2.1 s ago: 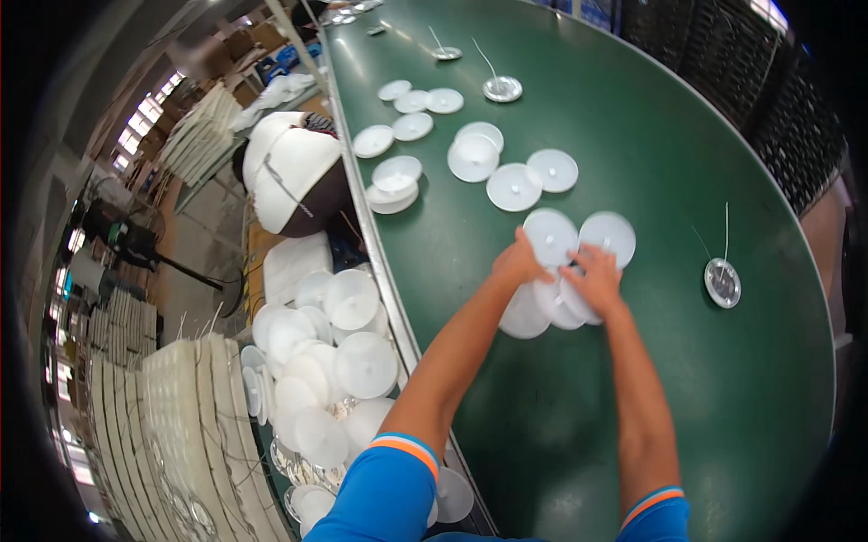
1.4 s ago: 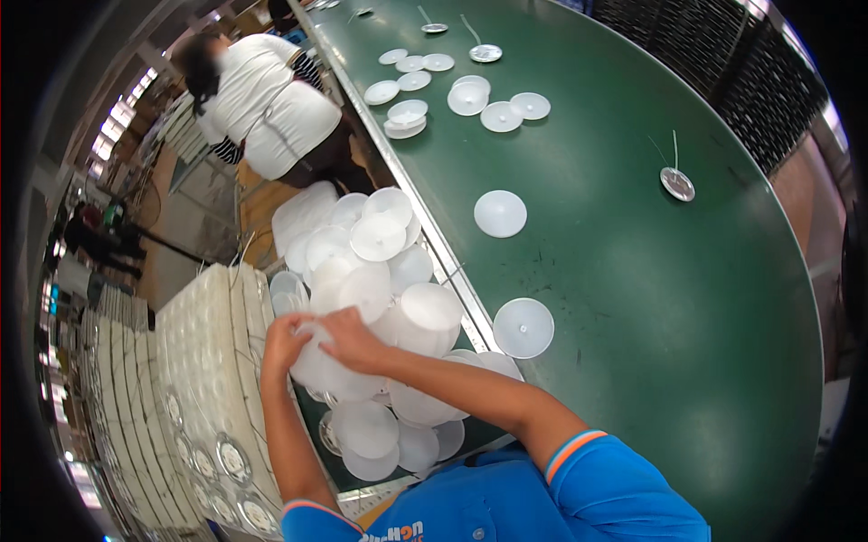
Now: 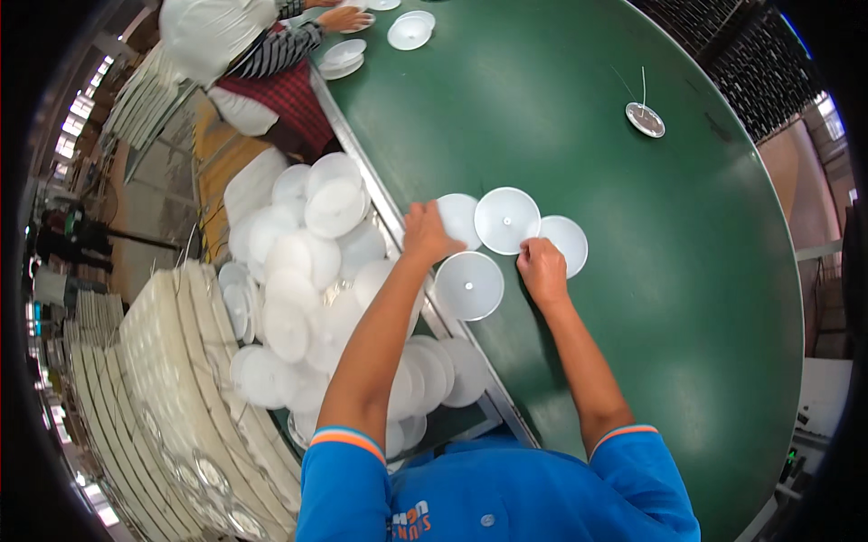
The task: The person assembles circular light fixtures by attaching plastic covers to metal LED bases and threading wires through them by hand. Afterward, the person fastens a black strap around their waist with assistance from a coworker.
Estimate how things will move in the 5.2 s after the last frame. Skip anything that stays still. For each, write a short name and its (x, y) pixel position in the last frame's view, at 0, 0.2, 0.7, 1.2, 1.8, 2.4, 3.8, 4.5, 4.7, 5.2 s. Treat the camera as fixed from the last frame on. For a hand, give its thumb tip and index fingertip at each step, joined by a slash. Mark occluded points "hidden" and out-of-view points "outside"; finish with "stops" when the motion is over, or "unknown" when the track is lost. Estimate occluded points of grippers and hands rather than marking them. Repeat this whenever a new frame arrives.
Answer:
white round plastic cover: (559, 247) (559, 247) (559, 247) (559, 247) (509, 197) (329, 462) (367, 423) (394, 440) (405, 438) (421, 440)
white round plastic cover: (507, 220) (512, 249) (422, 307) (408, 328) hidden hidden hidden hidden hidden hidden
white round plastic cover: (456, 222) (484, 231) (372, 294) hidden hidden hidden hidden hidden hidden hidden
white round plastic cover: (469, 286) (469, 286) (466, 330) (437, 357) hidden hidden hidden hidden hidden hidden
metal LED base with wires: (152, 426) (152, 426) (152, 426) (152, 426) (152, 426) (152, 426) (397, 386) (412, 399) (409, 392) (447, 402)
left hand: (461, 247)/(432, 204) (485, 276)/(462, 226) (390, 347)/(376, 286) (406, 322)/(410, 307) (415, 374)/(377, 347) (319, 475)/(316, 462) (349, 435)/(328, 409) (376, 438)/(375, 423) (383, 431)/(389, 420) (418, 445)/(417, 428)
right hand: (526, 253)/(527, 247) (517, 287)/(519, 283) (431, 332)/(432, 325) (439, 317)/(434, 313) (492, 210)/(501, 187) (330, 444)/(321, 445) (412, 420)/(410, 394) (428, 442)/(420, 414) (463, 423)/(421, 429) (471, 401)/(428, 419)

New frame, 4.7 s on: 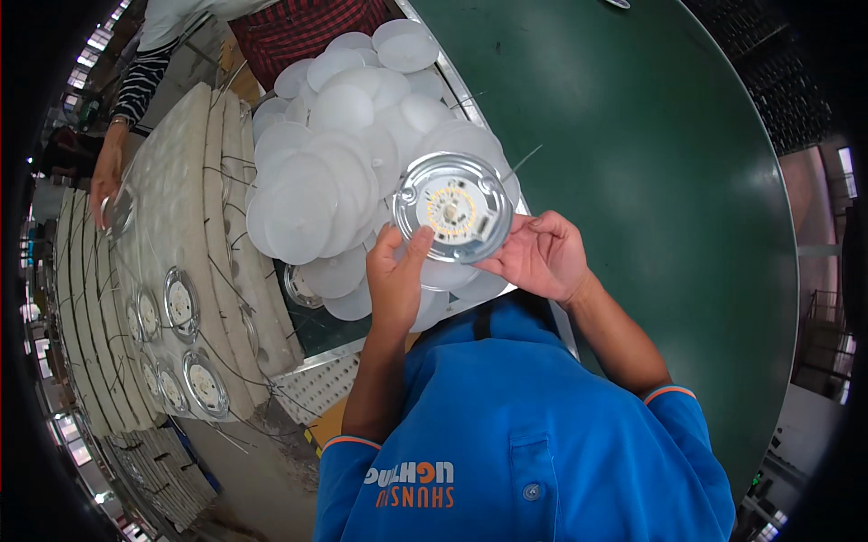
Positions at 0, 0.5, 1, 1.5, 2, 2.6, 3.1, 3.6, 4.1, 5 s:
white round plastic cover: (441, 255) (469, 255) (459, 252) (453, 269) (592, 139) (576, 179) (552, 192) (535, 192) (537, 197) (519, 191)
metal LED base with wires: (452, 209) (498, 225) (571, 242) (488, 253) (788, 200) (624, 174) (556, 193) (547, 184) (552, 185) (522, 189)
left hand: (424, 228)/(429, 223) (467, 240)/(465, 228) (437, 250)/(439, 215) (434, 246)/(472, 223) (589, 183)/(587, 112) (488, 158)/(552, 167) (473, 186)/(540, 182) (464, 181)/(536, 185) (460, 180)/(530, 174) (468, 196)/(483, 179)
right hand: (526, 211)/(476, 215) (527, 208)/(480, 218) (591, 232)/(568, 202) (493, 259)/(497, 250) (695, 244)/(690, 242) (577, 208)/(582, 204) (530, 246)/(535, 239) (524, 248)/(530, 240) (521, 234)/(536, 227) (527, 172)/(520, 158)

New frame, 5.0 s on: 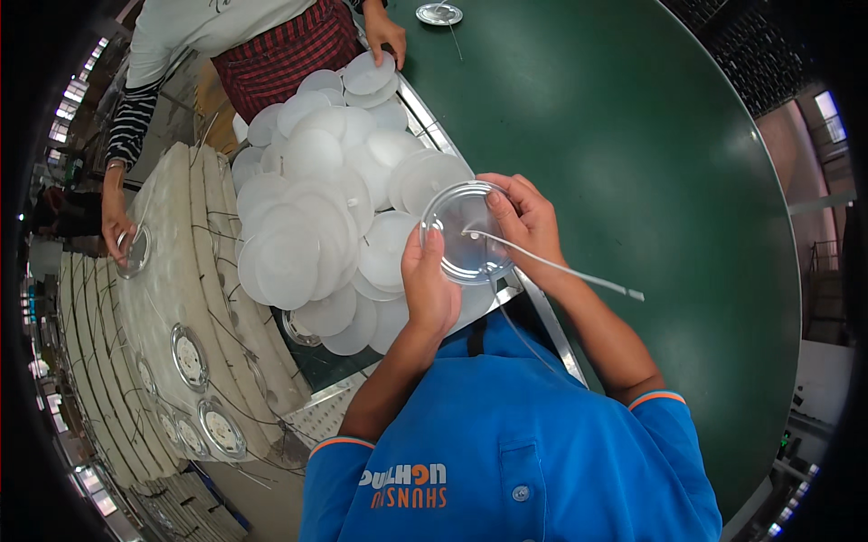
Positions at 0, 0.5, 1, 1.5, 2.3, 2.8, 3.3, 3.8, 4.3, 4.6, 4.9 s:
white round plastic cover: (468, 233) (465, 243) (489, 103) stops
metal LED base with wires: (468, 233) (465, 243) (489, 103) stops
metal LED base with wires: (221, 428) (221, 428) (218, 419) (289, 302) (447, 271) (481, 272) (512, 267) (452, 292) (493, 282) (524, 256) (478, 278)
white round plastic cover: hidden hidden hidden hidden (285, 271) (278, 278) (427, 277) (438, 293) (441, 285) (429, 280) (442, 283)
left hand: (436, 230)/(449, 209) (461, 200)/(468, 197) (261, 423)/(218, 422) (290, 301)/(295, 277) (360, 256)/(399, 271) (274, 304)/(292, 312) (385, 280)/(386, 293) (418, 294)/(450, 249) (384, 264)/(445, 225) (370, 268)/(431, 231) (389, 267)/(453, 238)
right hand: (490, 197)/(482, 183) (520, 214)/(507, 206) (541, 152)/(531, 137) (355, 346)/(322, 268) (464, 282)/(469, 276) (493, 240)/(459, 245) (529, 236)/(497, 230) (456, 301)/(474, 298) (480, 279)/(487, 271) (543, 232)/(507, 224) (487, 261)/(489, 258)

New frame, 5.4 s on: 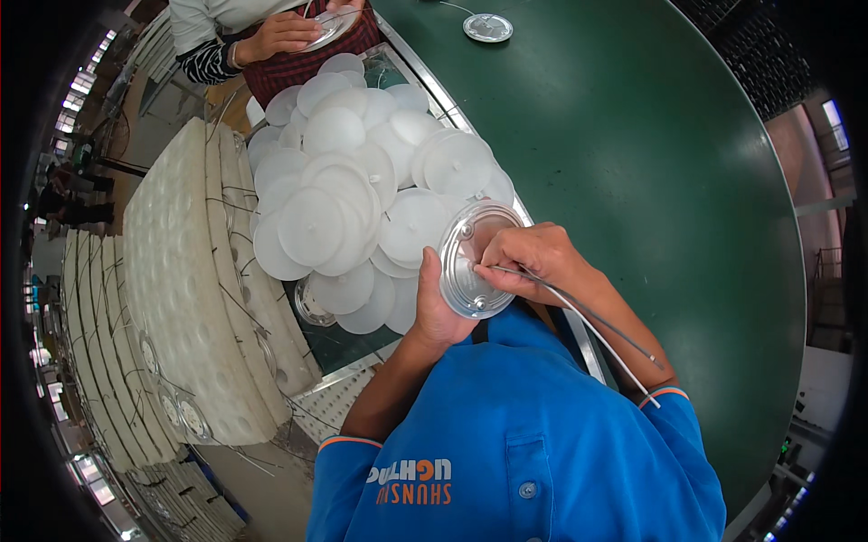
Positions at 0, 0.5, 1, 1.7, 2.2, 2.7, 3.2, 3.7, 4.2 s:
metal LED base with wires: (481, 259) (468, 251) (495, 241) (480, 210) (498, 214) (554, 194) (595, 238) (553, 249) (347, 402)
white round plastic cover: (476, 260) (466, 253) (495, 241) (480, 210) (499, 213) (553, 194) (590, 239) (550, 249) (346, 405)
left hand: (413, 241)/(487, 215) (407, 238)/(471, 204) (431, 219)/(490, 212) (419, 182)/(443, 177) (455, 209)/(471, 203) (463, 201)/(472, 185) (513, 211)/(512, 225) (447, 262)/(456, 242) (330, 319)/(344, 310)
right hand: (487, 271)/(502, 269) (469, 261)/(479, 248) (486, 207)/(485, 203) (497, 188)/(498, 181) (511, 175)/(506, 178) (529, 166)/(518, 170) (531, 223)/(528, 212) (502, 211)/(494, 220) (406, 309)/(401, 302)

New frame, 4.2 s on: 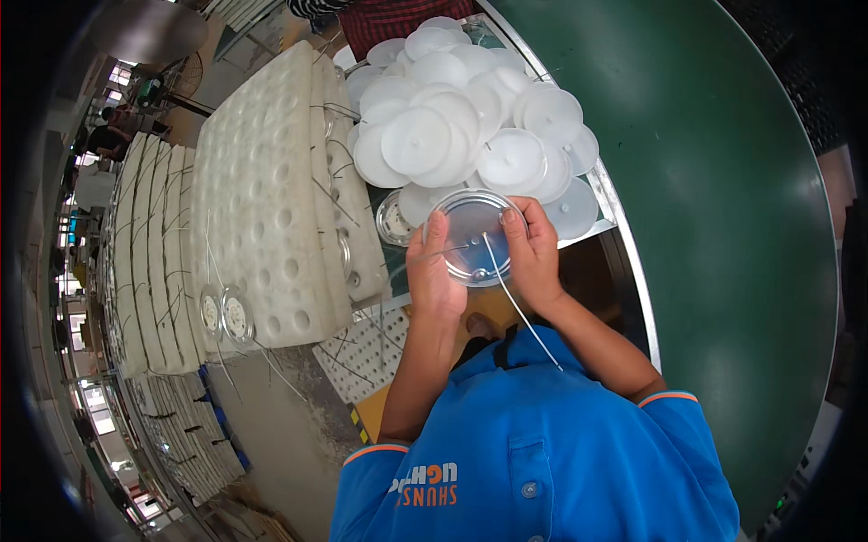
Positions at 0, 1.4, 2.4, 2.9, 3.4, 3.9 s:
metal LED base with wires: (476, 237) (608, 116) (591, 10) stops
white round plastic cover: (476, 237) (608, 116) (591, 10) stops
white foam tray with holes: (258, 203) (258, 203) (247, 218) (155, 195) (151, 56) (205, 414)
metal LED base with wires: (236, 317) (236, 317) (242, 307) (225, 253) (317, 194) hidden
metal LED base with wires: (210, 313) (210, 313) (209, 313) (177, 251) (276, 204) hidden
left hand: (430, 213)/(443, 210) (534, 146)/(507, 125) (254, 302)/(216, 295) (236, 243)/(188, 240) (317, 215)/(285, 199) (334, 525)/(314, 495)
right hand: (507, 213)/(500, 210) (626, 113)/(619, 103) (287, 161)/(303, 146) outside unknown

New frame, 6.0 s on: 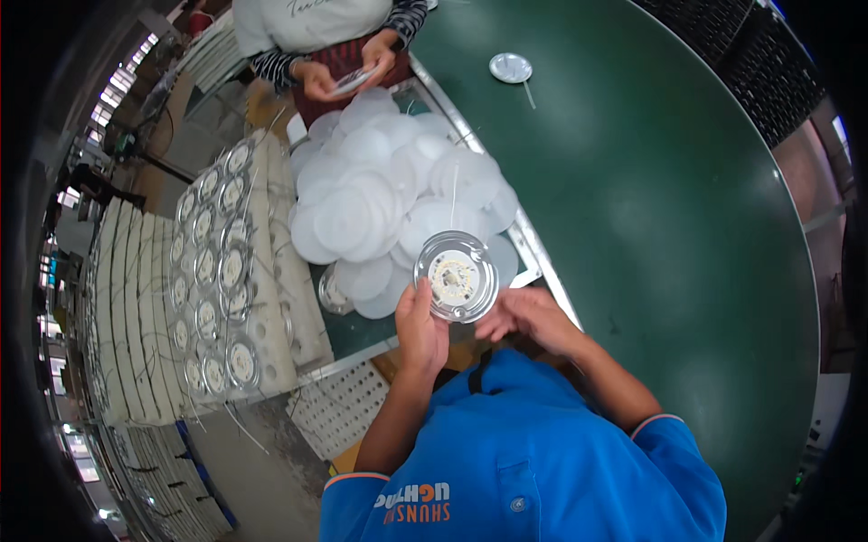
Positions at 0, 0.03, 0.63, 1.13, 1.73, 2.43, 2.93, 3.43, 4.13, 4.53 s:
metal LED base with wires: (456, 276) (463, 270) (558, 279) (588, 256) (597, 262) (573, 245) (542, 240) stops
white round plastic cover: hidden hidden (487, 173) (487, 173) (475, 135) (530, 229) (522, 225) (532, 231) (537, 230) (536, 238)
left hand: (425, 283)/(440, 274) (430, 276)/(446, 267) (532, 273)/(551, 282) (500, 209)/(495, 192) (454, 139)/(453, 131) (484, 206)/(531, 207) (474, 224)/(518, 208) (489, 216)/(525, 200) (500, 224)/(535, 204) (512, 223)/(544, 208)
right hand: (496, 310)/(482, 308) (505, 315)/(486, 316) (570, 271)/(559, 251) (600, 251)/(582, 241) (608, 252)/(581, 242) (586, 235)/(564, 225) (547, 249)/(549, 246) (543, 252)/(552, 248) stops

